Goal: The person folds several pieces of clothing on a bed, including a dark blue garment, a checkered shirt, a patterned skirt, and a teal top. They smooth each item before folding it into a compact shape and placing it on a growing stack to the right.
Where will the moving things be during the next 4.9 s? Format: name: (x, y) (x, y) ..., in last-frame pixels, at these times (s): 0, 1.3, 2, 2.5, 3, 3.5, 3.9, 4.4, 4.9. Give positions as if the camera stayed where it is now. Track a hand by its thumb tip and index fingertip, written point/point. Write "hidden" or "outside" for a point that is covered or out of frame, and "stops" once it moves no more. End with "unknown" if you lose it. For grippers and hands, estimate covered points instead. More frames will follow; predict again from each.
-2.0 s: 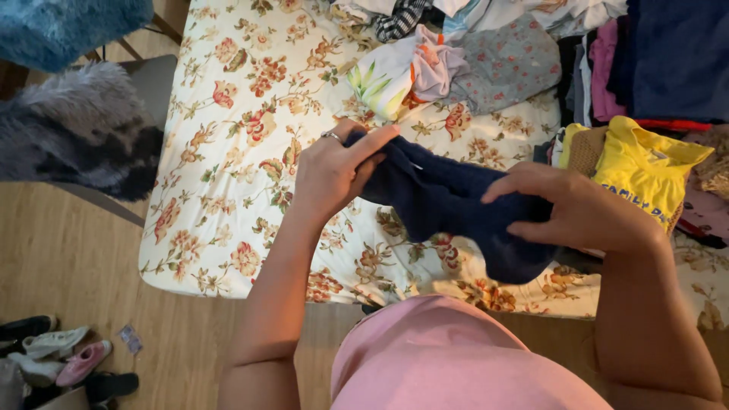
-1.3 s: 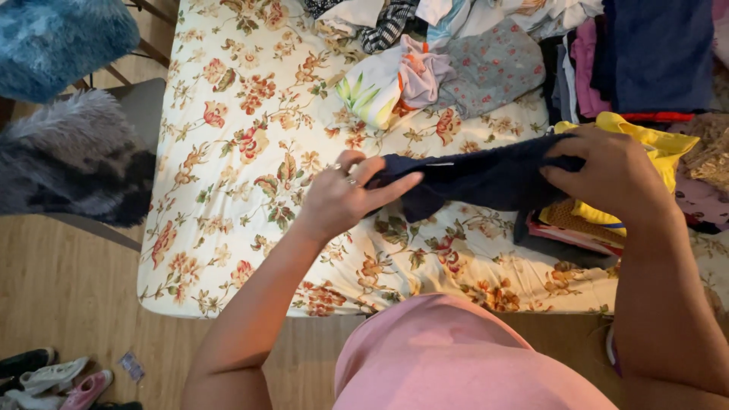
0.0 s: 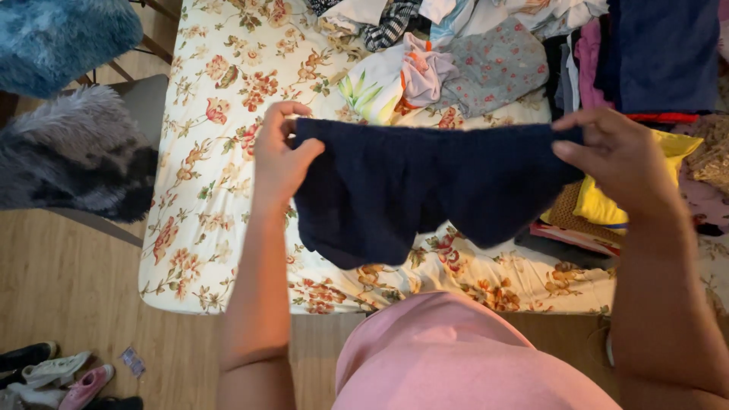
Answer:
dark navy blue shorts: (431, 182) (447, 131) (412, 208) (407, 202) (406, 203) (408, 202) (405, 190) (408, 227) (409, 245)
left hand: (313, 148)/(305, 113) (414, 117)/(416, 64) (388, 279)/(398, 265) (393, 239)/(389, 216) (387, 178)/(378, 170) (381, 204)/(364, 210) (406, 180)/(397, 177) (356, 199)/(366, 206) (384, 230)/(385, 221)
right hand: (563, 151)/(563, 130) (512, 115)/(507, 63) (451, 280)/(439, 266) (447, 241)/(437, 215) (433, 182)/(430, 162) (421, 222)/(414, 200) (416, 205)/(411, 176) (451, 180)/(435, 189) (431, 257)/(442, 243)

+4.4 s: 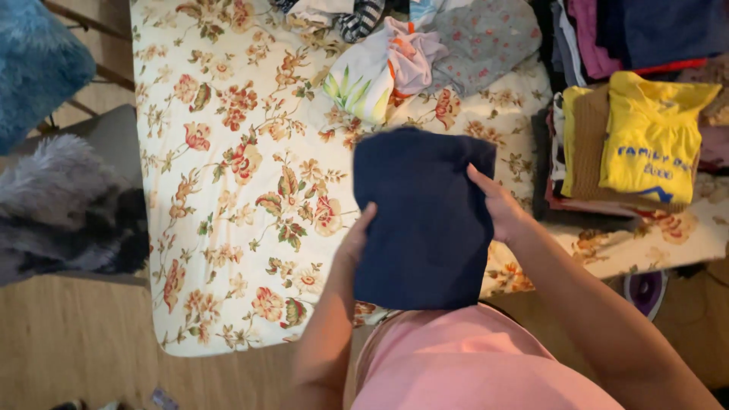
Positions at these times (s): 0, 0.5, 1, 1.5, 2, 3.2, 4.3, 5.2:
dark navy blue shorts: (424, 219) (429, 237) (551, 181) (645, 130) (652, 133) (677, 142) stops
black and white checkered shirt: (360, 19) (360, 19) (360, 19) (360, 19) (360, 19) (360, 19) outside outside
left hand: (369, 206)/(378, 208) (407, 235)/(403, 223) (562, 215)/(542, 181) (673, 145)/(641, 121) (669, 143)/(628, 146) (408, 215)/(409, 215) (409, 61)/(405, 40) outside
right hand: (472, 170)/(453, 182) (463, 255)/(469, 236) (646, 204)/(684, 158) outside (672, 147)/(684, 105) (483, 198)/(477, 192) (417, 75)/(412, 65) (451, 35)/outside

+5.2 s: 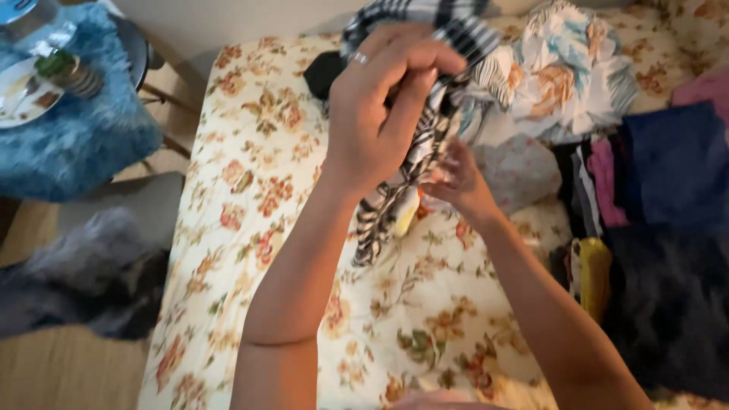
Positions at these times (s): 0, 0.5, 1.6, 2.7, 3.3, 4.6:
black and white checkered shirt: (421, 125) (424, 164) (413, 299) (410, 299) (417, 294) (428, 284)
left hand: (427, 74)/(453, 70) (326, 199)/(341, 185) (375, 284)/(365, 269) (346, 296)/(340, 309) (364, 278)/(358, 263) (367, 232)/(358, 232)
right hand: (428, 189)/(450, 142) (556, 231)/(560, 223) (468, 331)/(464, 318) (487, 302)/(486, 295) (475, 326)/(472, 317) (479, 247)/(480, 242)

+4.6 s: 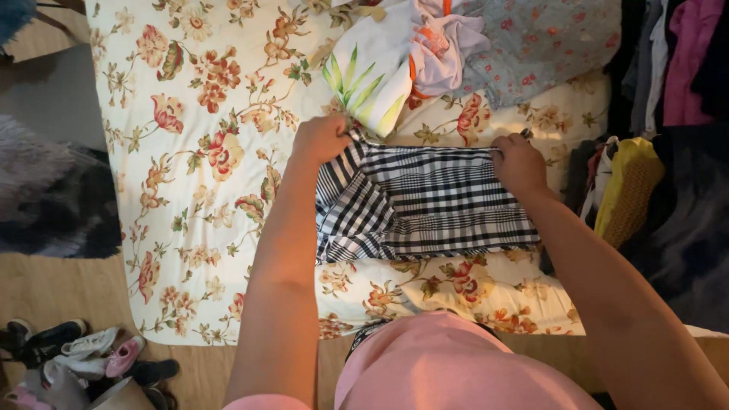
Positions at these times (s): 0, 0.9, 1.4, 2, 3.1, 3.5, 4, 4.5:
black and white checkered shirt: (424, 202) (411, 191) (410, 186) (410, 187) (409, 209) (402, 213) (401, 220) (364, 221)
left hand: (346, 140)/(334, 140) (337, 189)/(337, 192) (344, 189)/(344, 180) (304, 160)/(301, 161) (328, 252)/(338, 250) (361, 272)/(369, 245) (397, 269)/(392, 237) (385, 225)/(364, 213)
right hand: (495, 156)/(496, 149) (419, 221)/(413, 213) (390, 227)/(384, 203) (437, 174)/(429, 156) (498, 229)/(490, 207) (495, 212)/(526, 190) (484, 225)/(498, 214) (388, 252)/(399, 222)

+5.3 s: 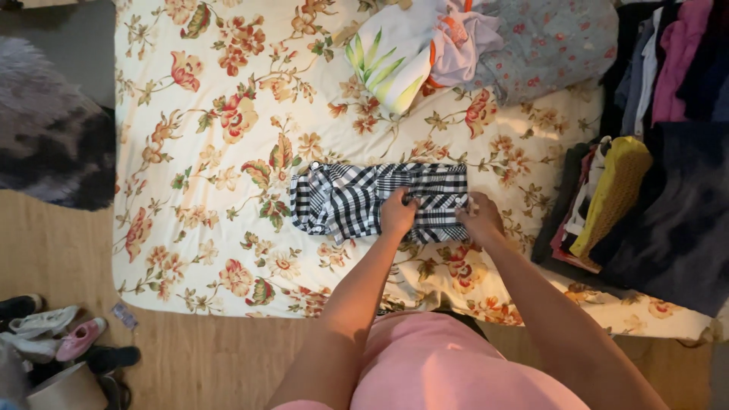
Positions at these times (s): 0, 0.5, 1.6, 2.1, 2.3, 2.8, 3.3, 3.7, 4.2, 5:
black and white checkered shirt: (382, 202) (372, 200) (337, 194) (369, 187) (376, 183) (384, 185) (387, 188) (387, 193) (390, 185) (360, 185)
left hand: (417, 199)/(409, 192) (330, 203)/(320, 189) (322, 213)/(312, 208) (396, 225)/(403, 219) (384, 210)/(388, 189) (370, 213)/(366, 183) (386, 216)/(397, 188) (414, 231)/(427, 212) (399, 227)/(390, 192) (327, 183)/(327, 185)
right hand: (456, 213)/(471, 194) (421, 207)/(431, 192) (327, 246)/(327, 200) (485, 209)/(498, 200) (431, 206)/(437, 185) (409, 223)/(408, 196) (433, 209)/(427, 164) (469, 199)/(483, 182) (444, 194)/(452, 179) (344, 211)/(344, 173)

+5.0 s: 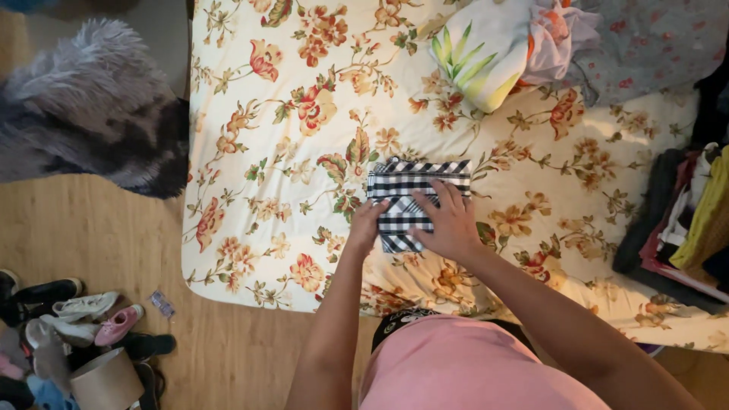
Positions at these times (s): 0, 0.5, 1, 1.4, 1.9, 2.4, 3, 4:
black and white checkered shirt: (419, 203) (414, 196) (415, 197) (411, 190) (457, 202) (565, 250) outside outside
left hand: (387, 200)/(384, 201) (377, 210)/(361, 184) (379, 214)/(381, 175) (391, 208)/(366, 197) (390, 180)/(387, 170) (547, 259)/(535, 231) outside outside
right hand: (410, 231)/(412, 193) (415, 226)/(412, 189) (414, 226)/(420, 178) (407, 240)/(414, 183) (494, 208)/(481, 203) (605, 292)/(605, 271) outside outside

